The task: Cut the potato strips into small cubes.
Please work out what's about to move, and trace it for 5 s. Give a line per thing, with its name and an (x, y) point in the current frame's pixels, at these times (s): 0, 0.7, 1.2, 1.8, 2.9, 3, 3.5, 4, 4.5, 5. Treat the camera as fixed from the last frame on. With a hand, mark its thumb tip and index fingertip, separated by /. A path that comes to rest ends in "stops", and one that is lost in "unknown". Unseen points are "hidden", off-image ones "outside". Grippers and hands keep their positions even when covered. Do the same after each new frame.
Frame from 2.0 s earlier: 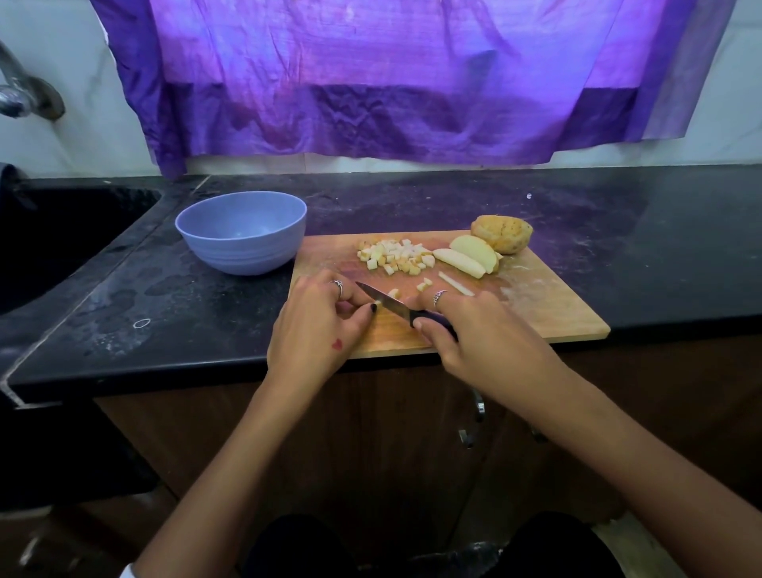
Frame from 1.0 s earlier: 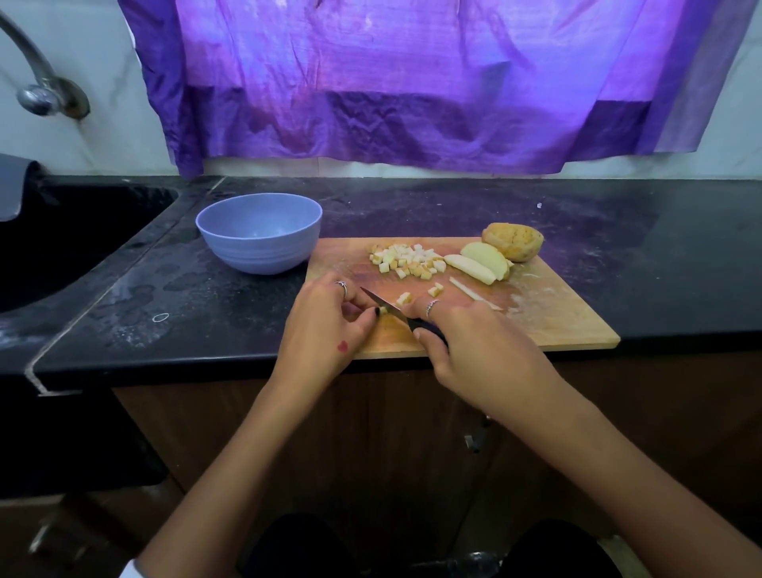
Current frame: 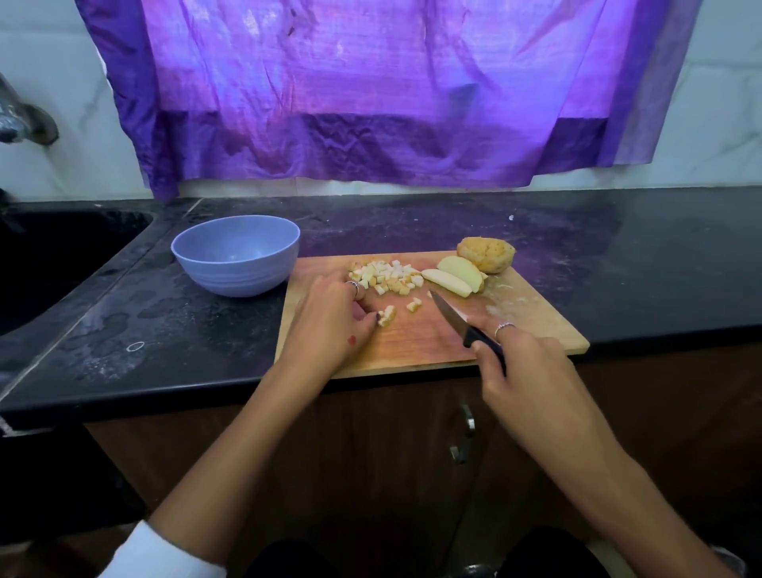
black-handled paring knife: (466, 330) (431, 315) (462, 280) (499, 269) (474, 316) (473, 320) (472, 348) (461, 358) (452, 361) (443, 359)
long thin potato strip: (448, 304) (448, 304) (448, 304) (466, 313) (397, 326) (399, 330) (405, 338) (402, 339) (398, 340) (389, 341)
left hand: (377, 308)/(372, 308) (347, 258)/(358, 248) (344, 280)/(363, 257) (485, 313)/(448, 309) (373, 331)/(376, 326) (369, 338)/(375, 327) (381, 342)/(382, 328) (380, 342)/(383, 331) (379, 341)/(382, 332) (367, 342)/(382, 328)
right hand: (472, 334)/(470, 324) (444, 320)/(439, 310) (471, 287)/(467, 274) (512, 278)/(511, 265) (492, 331)/(484, 302) (487, 335)/(484, 317) (483, 360)/(484, 341) (467, 358)/(448, 313) (456, 366)/(444, 326) (445, 368)/(433, 325)

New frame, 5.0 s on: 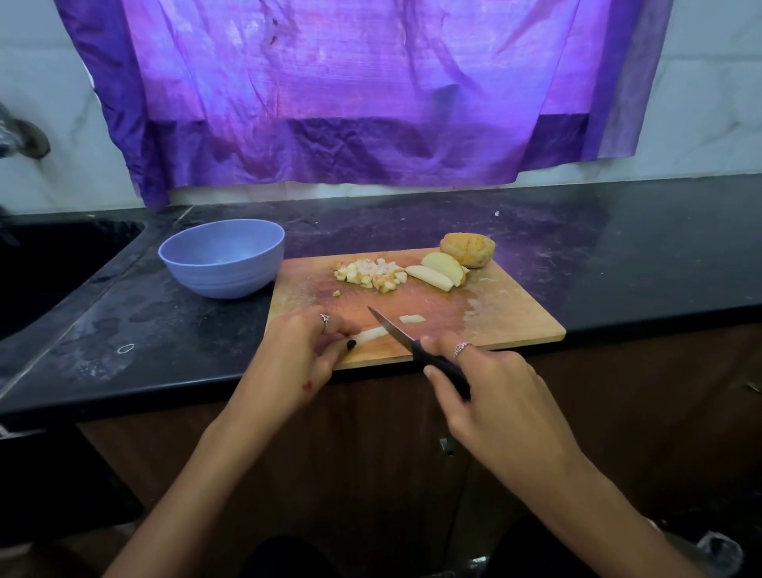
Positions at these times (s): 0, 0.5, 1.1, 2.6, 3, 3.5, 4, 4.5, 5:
black-handled paring knife: (416, 348) (411, 324) (401, 327) (454, 331) (383, 319) (409, 323) (392, 300) (417, 311) (478, 235)
left hand: (348, 336)/(363, 323) (356, 331)/(358, 323) (358, 333)/(358, 325) (362, 310)/(353, 313) (331, 276)/(329, 265) (294, 281)/(315, 267) (293, 282)/(309, 263) (297, 285)/(310, 261) (451, 272)/(414, 233)
right hand: (418, 357)/(406, 317) (408, 344)/(405, 310) (402, 349)/(397, 316) (456, 332)/(463, 310) (389, 321)/(390, 301) (432, 328)/(432, 319) (415, 306)/(400, 286) (441, 312)/(432, 298) (489, 255)/(489, 243)

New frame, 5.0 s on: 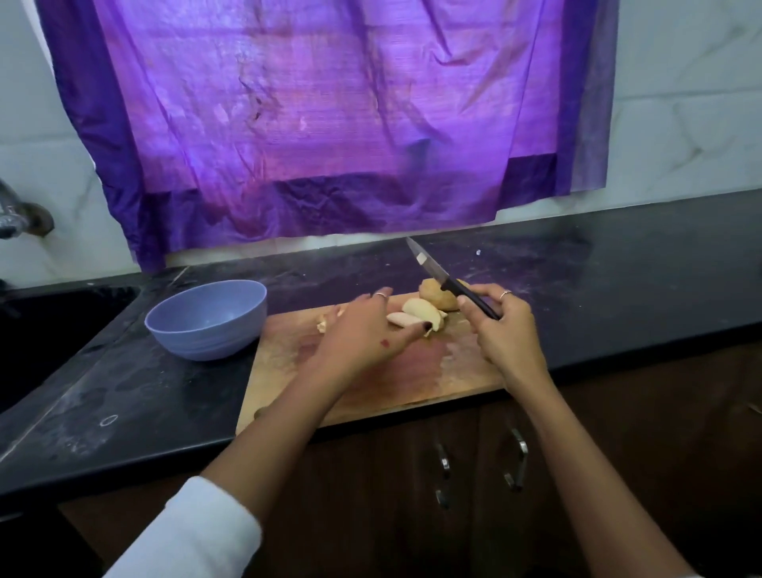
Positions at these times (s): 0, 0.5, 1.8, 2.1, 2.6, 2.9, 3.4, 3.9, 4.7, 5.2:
black-handled paring knife: (448, 281) (458, 283) (428, 302) (420, 323) (443, 327) (413, 325) (347, 344) (333, 350) (324, 348) (345, 356)
thick peeled potato slice: (406, 319) (430, 316) hidden (313, 352) (299, 378) (296, 383) (311, 369) (312, 369) (322, 373) (320, 373)
left hand: (426, 319)/(391, 282) (424, 301)/(403, 319) (348, 311)/(357, 290) (299, 346)/(305, 335) (306, 360)/(299, 350) (299, 391)/(305, 361) (331, 365)/(308, 357) (330, 365)/(307, 365) (324, 363)/(312, 364) (323, 364)/(312, 366)
right hand: (460, 300)/(459, 289) (471, 300)/(471, 288) (446, 314)/(441, 290) (432, 326)/(423, 303) (464, 327)/(460, 322) (434, 340)/(415, 343) (348, 330)/(352, 331) (336, 338)/(326, 332) (327, 331)/(326, 339) (334, 348)/(336, 347)

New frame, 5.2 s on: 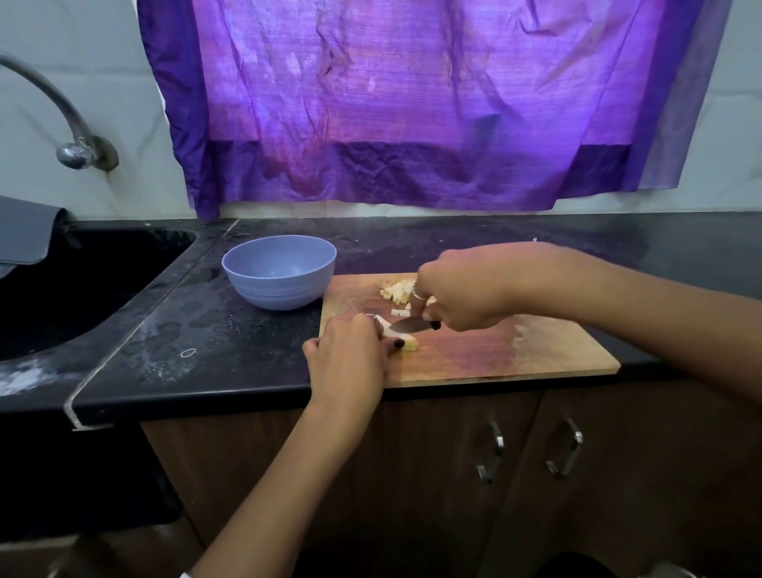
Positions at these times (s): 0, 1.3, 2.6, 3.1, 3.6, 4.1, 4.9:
black-handled paring knife: (429, 323) (418, 333) (396, 327) (422, 343) (446, 340) (471, 337) (412, 324)
thick potato strip with yellow tip: hidden (403, 314) (403, 314) (403, 314) (405, 321) (452, 314) (450, 311)
left hand: (396, 329)/(382, 330) (396, 327)/(374, 328) (391, 326)/(378, 336) (386, 329)/(379, 329) (378, 337)/(380, 334) (395, 327)/(388, 318) (379, 330)/(371, 331)
right hand: (422, 313)/(416, 313) (414, 324)/(415, 306) (408, 329)/(404, 331) (433, 346)/(430, 343) (434, 359)/(425, 341) (468, 330)/(480, 339) (410, 309)/(426, 324)

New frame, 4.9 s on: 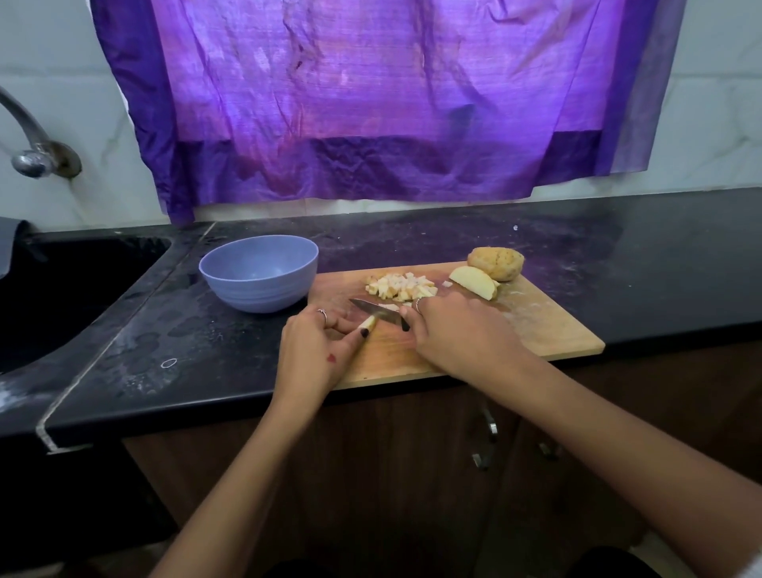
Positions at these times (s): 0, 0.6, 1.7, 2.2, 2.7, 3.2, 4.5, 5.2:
black-handled paring knife: (400, 318) (414, 323) (410, 326) (390, 319) (409, 324) (387, 322) (380, 327) (393, 340)
right hand: (397, 303)/(413, 317) (416, 315)/(422, 316) (409, 314)/(423, 326) (391, 314)/(399, 320) (406, 313)/(420, 320) (386, 312)/(401, 323) (391, 326)/(389, 320) (393, 325)/(408, 343)

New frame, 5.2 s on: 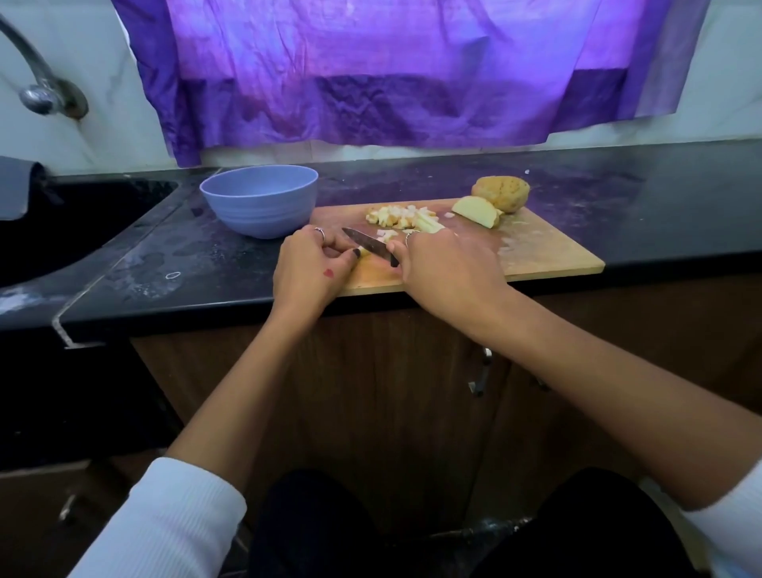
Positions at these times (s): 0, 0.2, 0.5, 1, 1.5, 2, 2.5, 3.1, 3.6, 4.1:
black-handled paring knife: (388, 253) (386, 252) (375, 252) (419, 223) (473, 220) (493, 208) (502, 210) (506, 211) (495, 213) (468, 242)
thick potato strip with yellow tip: (430, 224) (430, 224) (430, 224) (430, 224) (430, 224) (430, 224) (435, 239) (444, 232) (446, 234) (403, 252)
left hand: (354, 245)/(356, 249) (354, 246)/(356, 247) (354, 246)/(353, 249) (363, 239)/(359, 241) (407, 232)/(382, 228) (406, 222)/(445, 222) (412, 221)/(456, 231) (445, 233)/(458, 229) (423, 222)/(413, 215) (391, 254)/(384, 259)
right hand: (387, 234)/(404, 258) (388, 237)/(403, 259) (390, 262)/(389, 254) (422, 211)/(440, 231) (483, 210)/(487, 246) (501, 195)/(500, 226) (513, 199)/(502, 232) (516, 201)/(511, 236) (502, 204)/(500, 240) (477, 235)/(451, 217)

